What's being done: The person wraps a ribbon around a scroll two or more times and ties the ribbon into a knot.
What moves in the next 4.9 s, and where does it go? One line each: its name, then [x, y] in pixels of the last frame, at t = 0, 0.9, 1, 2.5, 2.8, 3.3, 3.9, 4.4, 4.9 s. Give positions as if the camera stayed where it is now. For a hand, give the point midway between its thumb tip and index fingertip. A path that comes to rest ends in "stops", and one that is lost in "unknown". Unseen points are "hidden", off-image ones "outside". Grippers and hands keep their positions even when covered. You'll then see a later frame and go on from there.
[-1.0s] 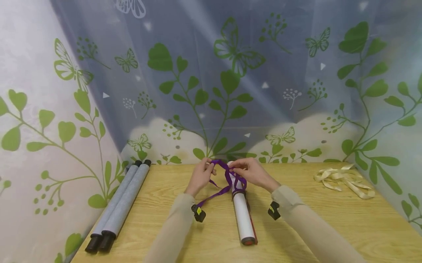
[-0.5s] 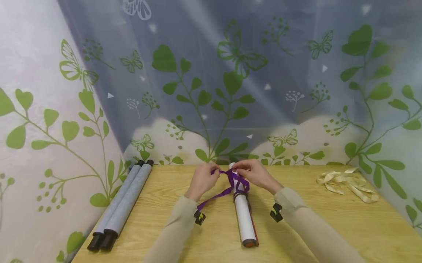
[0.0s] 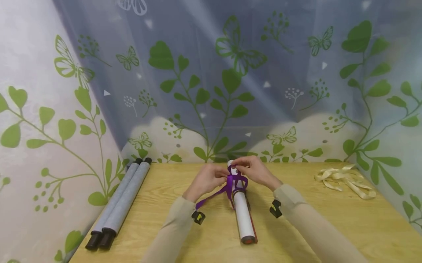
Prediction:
purple ribbon: [233, 183] [235, 184] [235, 184] [249, 191] [243, 189] [238, 186] [235, 185] stops
left hand: [228, 175] [231, 203] [231, 206] [244, 184] [240, 178] [232, 167] [229, 166] stops
right hand: [233, 164] [232, 165] [232, 165] [235, 166] [235, 163] [234, 165] [235, 182] [235, 186] [238, 185]

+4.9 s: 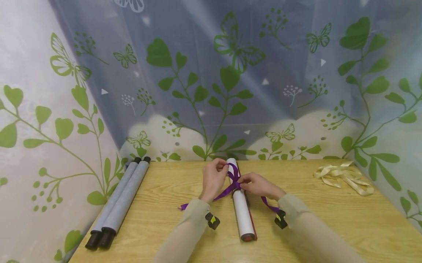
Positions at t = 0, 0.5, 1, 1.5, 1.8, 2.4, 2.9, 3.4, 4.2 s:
left hand: [227, 163] [227, 163] [227, 164] [228, 164] [227, 164] [227, 164] [223, 168] [220, 178] [216, 188]
right hand: [238, 183] [233, 183] [238, 179] [237, 177] [237, 179] [239, 181] [240, 177] [241, 176] [251, 177]

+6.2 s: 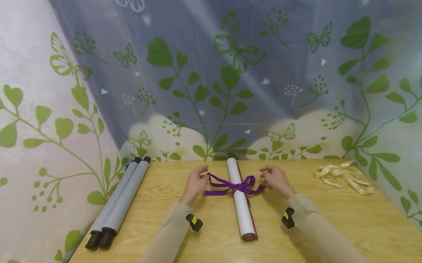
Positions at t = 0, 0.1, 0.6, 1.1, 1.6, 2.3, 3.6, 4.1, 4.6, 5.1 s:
white scroll with red edge: [240, 199] [240, 199] [240, 199] [240, 199] [239, 199] [233, 202] [194, 201] [173, 199] [161, 197] [150, 196]
purple ribbon: [237, 187] [237, 187] [237, 187] [239, 187] [237, 186] [234, 190] [202, 191] [183, 188] [171, 187] [161, 186]
left hand: [209, 169] [210, 170] [219, 176] [230, 182] [237, 187] [234, 188] [198, 189] [180, 188] [167, 189] [157, 191]
right hand: [260, 169] [260, 168] [255, 177] [244, 180] [241, 184] [236, 187] [253, 181] [261, 181] [269, 181] [269, 182]

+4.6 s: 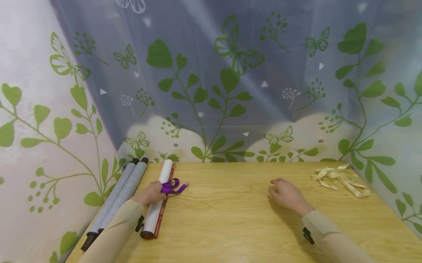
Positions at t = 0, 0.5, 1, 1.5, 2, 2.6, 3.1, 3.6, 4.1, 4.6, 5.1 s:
white scroll with red edge: [159, 198] [148, 197] [145, 195] [146, 195] [146, 190] [145, 196] stops
purple ribbon: [169, 188] [159, 187] [156, 185] [158, 186] [142, 188] [152, 186] stops
cream satin ribbon: [340, 179] [340, 179] [340, 179] [340, 179] [340, 179] [340, 179] [343, 177] [334, 179] [304, 178] [279, 183] [269, 188]
left hand: [165, 190] [155, 192] [152, 191] [155, 186] [173, 183] [193, 182] [199, 186] [204, 187] [215, 183] [238, 187] [252, 175]
right hand: [266, 183] [267, 184] [269, 184] [274, 183] [287, 179] [311, 172] [316, 173] [316, 180] [291, 167] [264, 162] [250, 165]

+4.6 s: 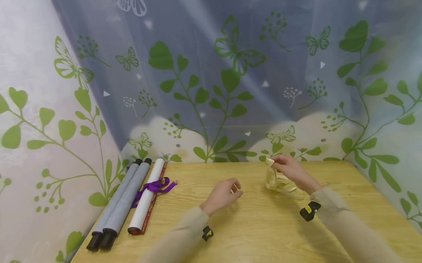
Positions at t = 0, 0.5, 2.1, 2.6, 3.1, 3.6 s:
cream satin ribbon: [280, 183] [270, 188] [250, 195] [247, 202] [251, 200] [250, 201]
left hand: [240, 187] [254, 175] [195, 174] [213, 191] [196, 193] [200, 193]
right hand: [266, 161] [252, 164] [292, 171] [274, 195] [312, 198] [308, 179]

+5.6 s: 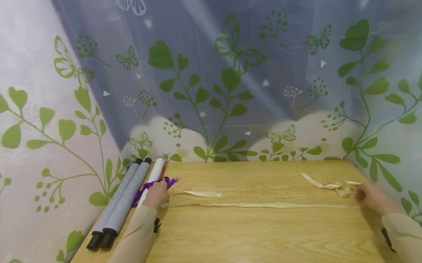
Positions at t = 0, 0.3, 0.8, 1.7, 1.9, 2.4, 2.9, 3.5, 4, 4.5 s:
left hand: [169, 189] [191, 188] [196, 198] [178, 198] [178, 198] [174, 190] [170, 188] [149, 189] [135, 193] [132, 195]
right hand: [355, 195] [341, 185] [296, 191] [289, 201] [288, 200] [282, 184] [284, 179] [282, 184] [279, 182] [275, 179]

